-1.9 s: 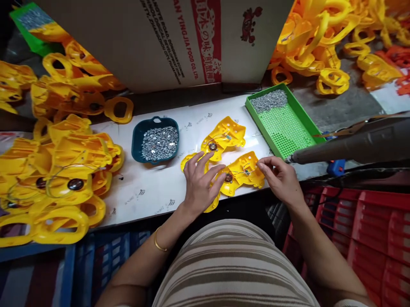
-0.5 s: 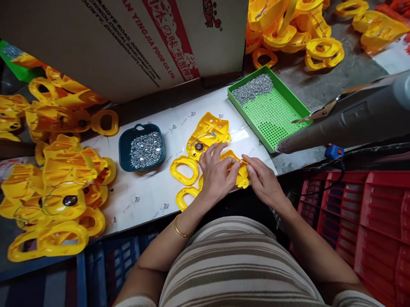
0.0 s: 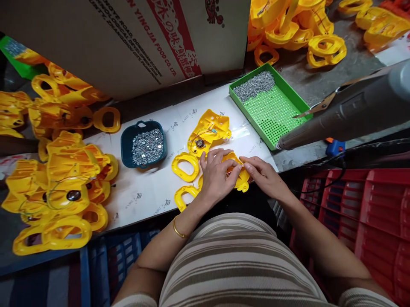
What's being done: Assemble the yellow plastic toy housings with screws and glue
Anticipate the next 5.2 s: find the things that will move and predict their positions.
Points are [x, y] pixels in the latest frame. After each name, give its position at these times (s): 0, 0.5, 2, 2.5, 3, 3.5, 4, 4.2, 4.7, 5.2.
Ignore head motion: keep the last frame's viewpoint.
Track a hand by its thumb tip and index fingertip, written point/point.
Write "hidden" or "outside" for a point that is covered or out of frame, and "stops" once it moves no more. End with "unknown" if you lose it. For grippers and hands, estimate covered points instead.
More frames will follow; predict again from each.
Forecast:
yellow toy housing with loop handle: [219, 178] [215, 193] [218, 198] [218, 199] [220, 199] [216, 200] [210, 190] [206, 187] [203, 183] [203, 183]
left hand: [239, 166]/[238, 169] [231, 178]/[235, 180] [232, 183]/[234, 184] [233, 184]/[237, 185] [233, 184]/[237, 184] [231, 180]/[231, 182] [223, 178]/[219, 173] [221, 174]/[219, 174] [200, 160]/[200, 157] [189, 142]/[193, 138]
right hand: [245, 166]/[237, 160] [233, 174]/[227, 170] [232, 176]/[224, 173] [231, 178]/[225, 175] [233, 179]/[226, 175] [229, 177]/[224, 174] [227, 169]/[223, 167] [225, 170]/[222, 168] [216, 132]/[214, 131] [201, 133]/[197, 133]

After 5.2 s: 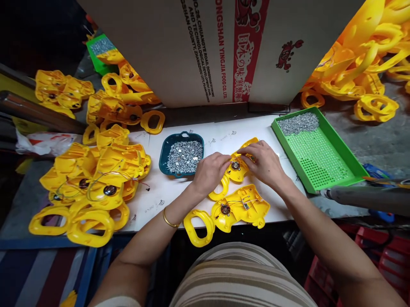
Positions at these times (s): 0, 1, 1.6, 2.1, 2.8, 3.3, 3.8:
yellow toy housing with loop handle: [237, 164] [247, 157] [244, 160] [239, 165] [238, 166] [239, 167] [235, 170]
left hand: [228, 162]/[231, 158] [256, 153]/[259, 132] [256, 151]/[259, 151] [256, 155]/[255, 159] [256, 159]/[256, 163] [253, 160]/[255, 162] [256, 161]/[259, 148]
right hand: [242, 156]/[237, 155] [260, 149]/[257, 151] [275, 142]/[267, 141] [267, 158]/[257, 154] [264, 158]/[254, 162] [258, 156]/[256, 161] [257, 152]/[255, 157]

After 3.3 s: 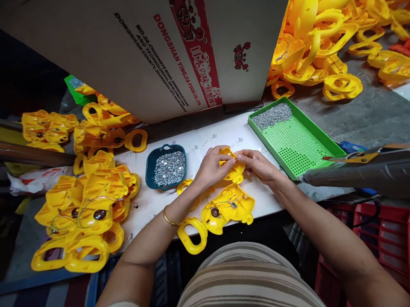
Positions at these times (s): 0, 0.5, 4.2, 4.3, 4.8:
yellow toy housing with loop handle: [101, 206] [101, 206] [101, 206] [101, 206] [110, 207]
yellow toy housing with loop handle: [73, 205] [73, 205] [73, 205] [73, 205] [81, 217]
left hand: [232, 160]/[235, 162] [232, 161]/[233, 148] [100, 251]/[87, 241] [97, 246]/[66, 241] [100, 246]/[92, 234]

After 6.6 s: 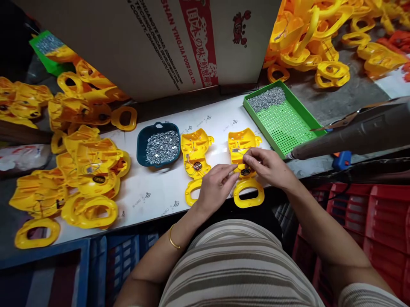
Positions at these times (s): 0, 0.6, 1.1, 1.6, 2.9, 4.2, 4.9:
left hand: [236, 176]/[239, 168] [240, 168]/[238, 168] [237, 170]/[231, 153] [239, 173]/[236, 150] [236, 169]/[235, 144] [240, 160]/[244, 157] [226, 166]/[217, 152]
right hand: [245, 158]/[247, 166] [244, 172]/[242, 164] [248, 166]/[247, 162] [243, 167]/[243, 163] [248, 167]/[245, 164] [252, 173]/[255, 175] [250, 169]/[251, 166]

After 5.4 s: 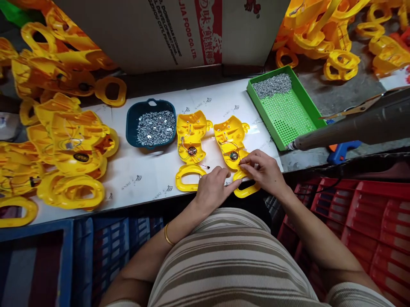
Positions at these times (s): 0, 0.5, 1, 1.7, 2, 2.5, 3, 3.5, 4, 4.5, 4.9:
yellow toy housing with loop handle: [192, 148] [192, 148] [192, 148] [192, 148] [192, 149] [198, 152] [195, 152] [197, 154] [202, 152] [198, 154] [202, 154]
left hand: [239, 181]/[230, 176] [234, 180]/[231, 181] [235, 180]/[230, 185] [204, 155]/[203, 156] [188, 164]/[185, 151] [192, 168]/[194, 165] [191, 152]/[192, 155] [192, 156]/[192, 150] [194, 151]/[196, 149] [196, 145]/[199, 144] [194, 144]/[194, 133]
right hand: [243, 165]/[241, 164] [242, 166]/[240, 165] [243, 179]/[238, 167] [255, 149]/[249, 145] [212, 157]/[208, 153] [203, 162]/[201, 158] [201, 163]/[203, 156] [203, 155]/[201, 150] [208, 152]/[207, 148] [200, 164]/[201, 160] [205, 164]/[206, 160]

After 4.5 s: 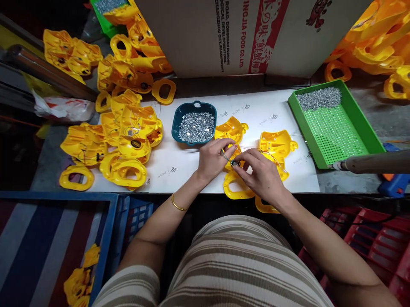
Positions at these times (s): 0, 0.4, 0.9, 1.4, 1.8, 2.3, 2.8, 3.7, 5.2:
left hand: [234, 147]/[235, 147] [231, 146]/[233, 136] [233, 167]/[229, 141] [233, 166]/[230, 142] [232, 162]/[231, 142] [231, 162]/[231, 142] [231, 160]/[232, 141] [232, 162]/[233, 141] [237, 182]/[229, 172]
right hand: [236, 167]/[235, 163] [239, 167]/[239, 163] [239, 162]/[240, 160] [237, 162]/[238, 160] [240, 162]/[238, 160] [242, 161]/[240, 161] [242, 162]/[237, 159] [244, 161]/[242, 162] [244, 170]/[241, 170]

